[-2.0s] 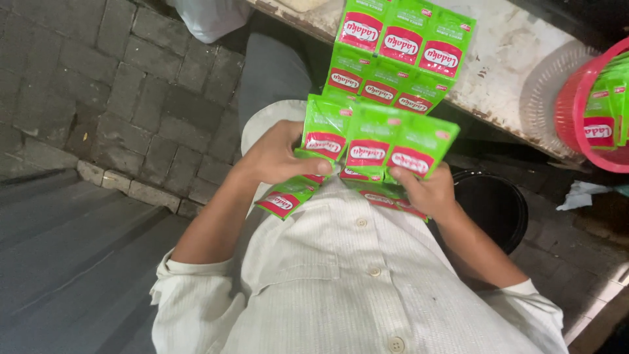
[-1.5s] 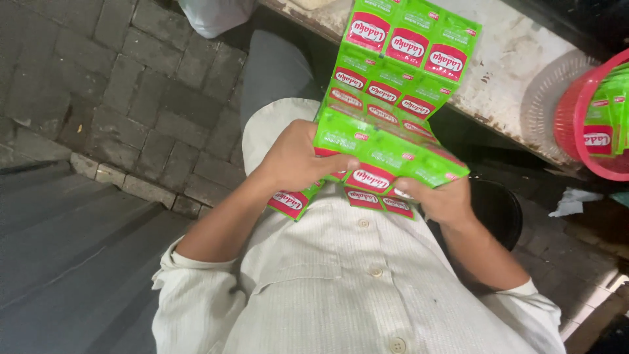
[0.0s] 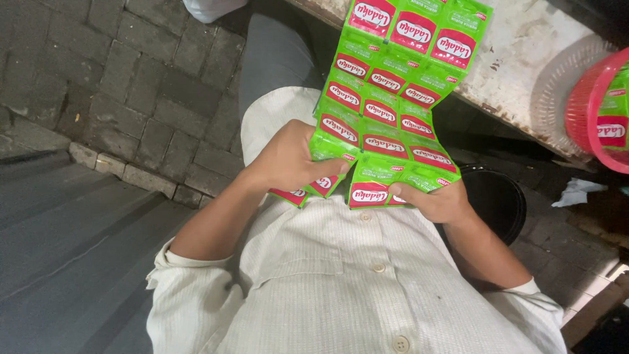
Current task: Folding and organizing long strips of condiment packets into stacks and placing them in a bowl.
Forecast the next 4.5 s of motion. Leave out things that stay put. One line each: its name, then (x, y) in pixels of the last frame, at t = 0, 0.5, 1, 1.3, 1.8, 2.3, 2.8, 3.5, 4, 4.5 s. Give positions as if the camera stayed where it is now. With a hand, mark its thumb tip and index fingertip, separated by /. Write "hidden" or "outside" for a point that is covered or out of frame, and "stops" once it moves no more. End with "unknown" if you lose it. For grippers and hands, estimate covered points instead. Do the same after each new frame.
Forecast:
left hand: (349, 162)/(350, 153) (352, 154)/(348, 151) (343, 142)/(337, 141) (340, 146)/(344, 139) (351, 139)/(354, 128) (341, 130)/(345, 123) (349, 123)/(351, 115) (348, 129)/(350, 112) (343, 129)/(344, 113) (351, 135)/(345, 130)
right hand: (390, 189)/(395, 170) (387, 193)/(387, 171) (384, 196)/(382, 174) (467, 194)/(392, 160) (397, 197)/(396, 168) (398, 192)/(396, 170) (400, 189)/(397, 186) (397, 189)/(402, 192) (397, 193)/(405, 198) (432, 178)/(424, 163)

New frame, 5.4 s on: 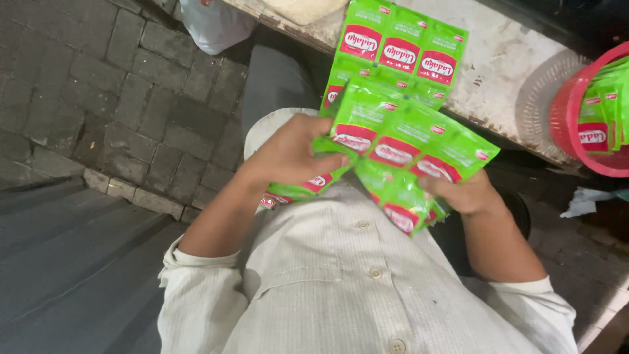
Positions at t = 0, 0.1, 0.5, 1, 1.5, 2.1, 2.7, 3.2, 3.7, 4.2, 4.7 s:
long green and red Ladaku packet strip: (391, 136) (387, 135) (375, 139) (374, 141) (374, 141) (373, 142) (372, 142) (371, 140) stops
left hand: (353, 157)/(361, 145) (354, 158)/(352, 144) (352, 156)/(350, 150) (353, 159)/(349, 147) (348, 162)/(348, 148) (343, 161)/(331, 166) (350, 168)/(352, 153) (349, 154)/(346, 149) (348, 159)/(342, 155) (346, 153)/(341, 152) (346, 150)/(340, 150)
right hand: (428, 186)/(423, 154) (418, 176)/(412, 149) (381, 181)/(381, 160) (378, 173)/(378, 154) (377, 172)/(377, 159) (378, 174)/(375, 160) (380, 175)/(378, 167) (373, 172)/(375, 175) (374, 176)/(376, 177) (375, 175)/(378, 177) (375, 177)/(375, 171)

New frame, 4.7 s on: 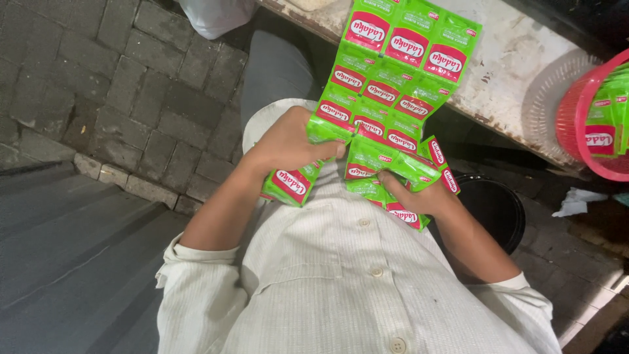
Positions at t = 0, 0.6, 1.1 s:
left hand: (350, 145)/(343, 145) (322, 142)/(312, 147) (316, 167)/(321, 131)
right hand: (377, 174)/(377, 168) (376, 175)/(378, 177) (389, 192)/(393, 185)

